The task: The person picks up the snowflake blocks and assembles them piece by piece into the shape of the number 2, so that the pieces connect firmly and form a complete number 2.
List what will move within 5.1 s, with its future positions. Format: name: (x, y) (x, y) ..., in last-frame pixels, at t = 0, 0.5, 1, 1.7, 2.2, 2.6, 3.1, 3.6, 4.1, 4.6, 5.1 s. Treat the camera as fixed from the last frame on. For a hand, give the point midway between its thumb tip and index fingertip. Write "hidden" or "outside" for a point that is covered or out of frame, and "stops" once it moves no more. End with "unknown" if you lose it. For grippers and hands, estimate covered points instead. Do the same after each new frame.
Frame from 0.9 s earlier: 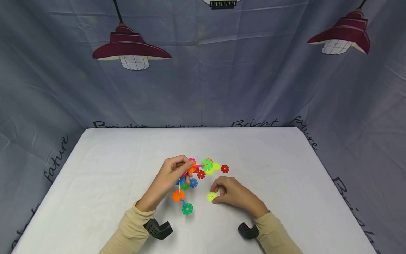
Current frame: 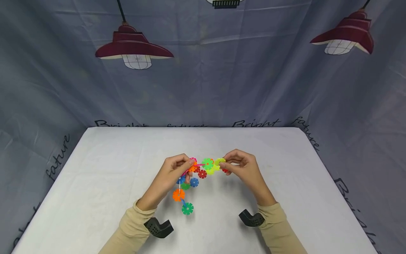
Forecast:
yellow snowflake block: (220, 162) (218, 165) (216, 166) (214, 163) (214, 163) (214, 163) (215, 164) (215, 165) (210, 165) (209, 162) (210, 161)
red snowflake block: (226, 170) (226, 170) (226, 170) (226, 170) (225, 170) (224, 166) (225, 163) (224, 165) (219, 165) (217, 162) (218, 160)
right hand: (226, 164) (222, 167) (220, 169) (226, 164) (230, 171) (229, 166) (230, 162) (228, 163) (223, 164) (221, 161) (221, 160)

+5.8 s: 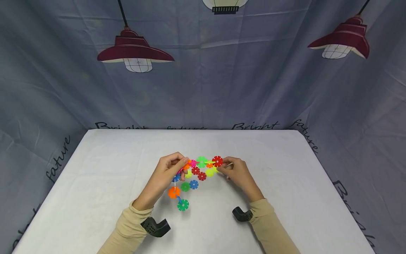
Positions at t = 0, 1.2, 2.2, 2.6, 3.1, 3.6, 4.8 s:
yellow snowflake block: (216, 169) (228, 159) (224, 163) (224, 163) (225, 163) (227, 158) (224, 155)
red snowflake block: (202, 176) (202, 176) (202, 176) (202, 176) (202, 176) (202, 176) (227, 156)
right hand: (223, 167) (233, 162) (229, 164) (228, 164) (229, 164) (223, 163) (230, 157)

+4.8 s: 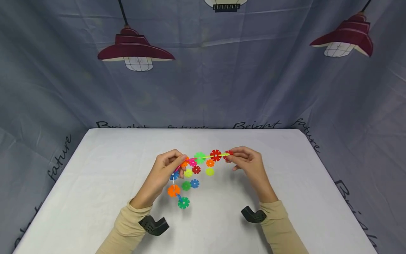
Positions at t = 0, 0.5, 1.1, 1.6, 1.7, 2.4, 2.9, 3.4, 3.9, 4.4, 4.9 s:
multicolored snowflake block chain: (185, 163) (185, 162) (185, 163) (186, 165) (186, 164) (170, 164) (174, 171) (175, 172) (175, 172) (186, 164) (186, 164)
yellow snowflake block: (207, 157) (208, 155) (208, 157) (209, 160) (209, 159) (188, 175) (175, 191) (172, 191) (173, 191) (179, 180) (179, 180)
red snowflake block: (216, 155) (215, 154) (217, 156) (217, 158) (217, 157) (194, 179) (174, 198) (171, 198) (172, 198) (175, 186) (176, 186)
yellow snowflake block: (225, 155) (225, 153) (226, 156) (225, 157) (225, 157) (200, 183) (174, 206) (169, 205) (171, 205) (172, 193) (172, 192)
red snowflake block: (228, 156) (236, 153) (234, 155) (233, 155) (233, 155) (206, 186) (174, 214) (168, 213) (170, 213) (170, 201) (169, 199)
green snowflake block: (186, 186) (186, 186) (186, 186) (186, 186) (186, 186) (186, 186) (186, 186) (186, 186) (186, 186) (179, 193) (175, 195)
left hand: (190, 161) (190, 161) (191, 161) (192, 162) (192, 162) (175, 167) (177, 168) (174, 165) (172, 213) (172, 198) (171, 198)
right hand: (231, 156) (240, 151) (238, 153) (237, 153) (237, 153) (209, 184) (181, 212) (186, 198) (190, 188) (184, 194) (180, 197)

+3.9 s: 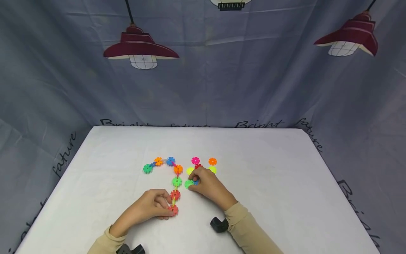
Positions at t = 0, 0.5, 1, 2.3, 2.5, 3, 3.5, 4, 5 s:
multicolored snowflake block chain: (178, 169) (189, 162) (189, 162) (186, 156) stops
yellow snowflake block: (176, 188) (181, 178) (182, 178) (178, 171) stops
red snowflake block: (175, 195) (178, 184) (179, 184) (176, 177) stops
yellow snowflake block: (174, 202) (175, 190) (175, 190) (173, 183) stops
red snowflake block: (173, 210) (173, 198) (172, 197) (171, 190) stops
green snowflake block: (189, 184) (182, 190) (178, 192) (177, 186) stops
yellow snowflake block: (190, 171) (190, 171) (190, 171) (191, 172) (190, 171) (189, 176) (184, 183) stops
left hand: (175, 210) (175, 196) (174, 196) (173, 188) stops
right hand: (192, 186) (187, 191) (183, 195) (189, 177) (196, 172) (193, 175) (188, 181) (186, 183) (199, 184)

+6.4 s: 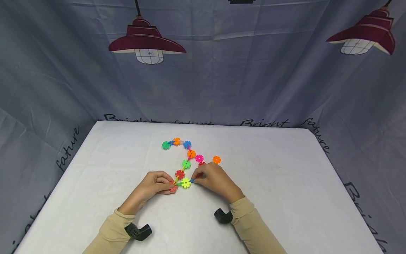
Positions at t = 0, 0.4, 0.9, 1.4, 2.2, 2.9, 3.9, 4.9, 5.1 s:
red snowflake block: (202, 164) (202, 164) (202, 164) (202, 167) (203, 171) (200, 177) (201, 176) (198, 179) (198, 180)
right hand: (196, 182) (195, 182) (194, 181) (198, 179) (205, 174) (203, 177) (203, 175) (202, 174) (204, 165)

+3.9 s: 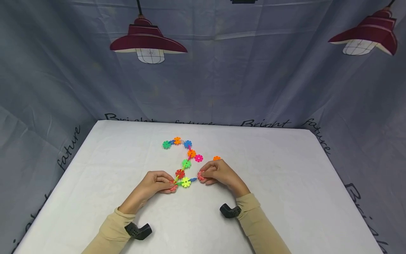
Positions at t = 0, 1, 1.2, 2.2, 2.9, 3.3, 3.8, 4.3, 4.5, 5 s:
pink snowflake block: (199, 158) (199, 158) (199, 158) (210, 178) (207, 179) stops
yellow snowflake block: hidden hidden hidden hidden hidden hidden hidden (219, 171) (218, 173) (216, 181)
right hand: (203, 175) (202, 174) (205, 165) (214, 179) (211, 182) (209, 183) (214, 183) (224, 173) (223, 175) (221, 179)

